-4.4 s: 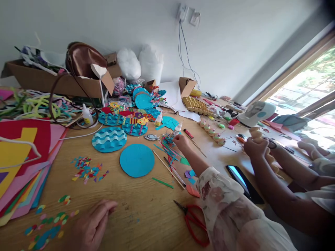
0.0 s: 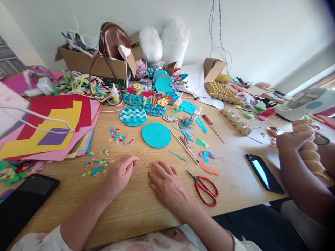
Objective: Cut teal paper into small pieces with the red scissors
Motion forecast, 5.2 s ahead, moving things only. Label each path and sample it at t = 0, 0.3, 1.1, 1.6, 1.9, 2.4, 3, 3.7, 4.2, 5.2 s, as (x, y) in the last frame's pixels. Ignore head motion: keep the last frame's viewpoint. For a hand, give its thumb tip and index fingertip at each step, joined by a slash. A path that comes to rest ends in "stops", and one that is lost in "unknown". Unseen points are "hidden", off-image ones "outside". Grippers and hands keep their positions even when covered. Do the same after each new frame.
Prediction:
right hand: (153, 183)/(149, 176) (151, 189)/(145, 179) (160, 185)/(155, 176) (155, 177)/(154, 178) (157, 176)/(156, 178) (176, 164)/(175, 170) (190, 123)/(191, 123) (179, 156)/(175, 158) (158, 179)/(157, 181) (193, 124)/(195, 125)

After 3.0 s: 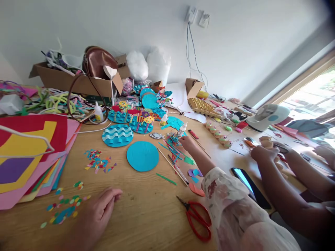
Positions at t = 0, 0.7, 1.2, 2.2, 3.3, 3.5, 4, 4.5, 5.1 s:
left hand: (113, 197)/(122, 196) (113, 198)/(122, 198) (113, 199)/(123, 198) (117, 198)/(125, 198) (118, 199)/(129, 197) (120, 198)/(127, 200) (96, 223)/(108, 223) (110, 223)/(122, 217) (125, 175)/(121, 163)
right hand: (178, 140)/(179, 139) (167, 182)/(163, 184) (145, 213)/(144, 216) (180, 141)/(182, 142) (131, 195)/(128, 202) (132, 194)/(128, 199) (134, 193)/(139, 203) (151, 191)/(147, 195) (171, 172)/(166, 165)

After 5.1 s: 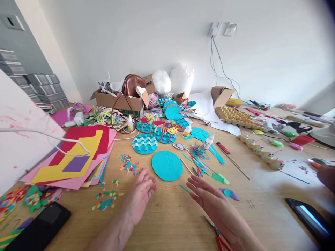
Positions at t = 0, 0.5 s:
right hand: (196, 185)/(191, 177) (184, 173)/(182, 166)

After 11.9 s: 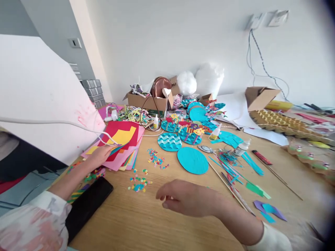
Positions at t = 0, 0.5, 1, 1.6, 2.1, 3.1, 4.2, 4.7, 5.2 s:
purple paper square: (115, 147) (118, 147) (117, 149) (117, 150) (118, 149) (120, 146) (180, 195) (186, 211) (187, 212)
left hand: (112, 150)/(118, 146) (115, 154)/(122, 147) (119, 157)/(119, 145) (115, 156)/(119, 148) (113, 155)/(121, 149) (116, 149)/(118, 146) (167, 200)/(164, 200) (177, 213)/(185, 215) (182, 207)/(190, 211)
right hand: (166, 203)/(156, 202) (127, 156)/(124, 152) (119, 149)/(117, 150) (119, 149)/(118, 151) (118, 149)/(117, 151) (117, 148)/(117, 148) (189, 195)/(190, 197) (203, 208)/(199, 203) (210, 153)/(210, 150)

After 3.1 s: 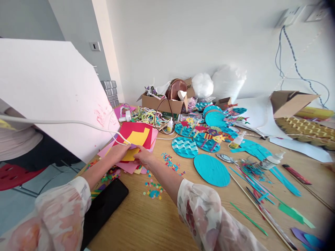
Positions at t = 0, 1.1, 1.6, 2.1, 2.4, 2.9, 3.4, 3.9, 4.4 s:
purple paper square: (134, 147) (201, 209) (206, 228) (207, 229) (207, 229) (207, 229) (207, 229) (205, 224) (203, 221)
small white fish template: (226, 158) (226, 158) (226, 158) (226, 158) (223, 156) (223, 157) (232, 165) (220, 194) (205, 228)
left hand: (130, 150)/(132, 147) (189, 214)/(184, 213) (197, 229)/(205, 233) (203, 223)/(211, 229) (197, 218)/(209, 229) (197, 215)/(206, 227) (191, 208)/(206, 216) (194, 231)/(203, 240) (196, 240)/(203, 239)
right hand: (132, 150)/(131, 149) (213, 211)/(214, 213) (227, 228)/(222, 221) (232, 164)/(231, 160) (224, 159)/(224, 156) (223, 156)/(223, 154) (236, 167)/(233, 169) (207, 234)/(200, 228) (210, 234)/(204, 229)

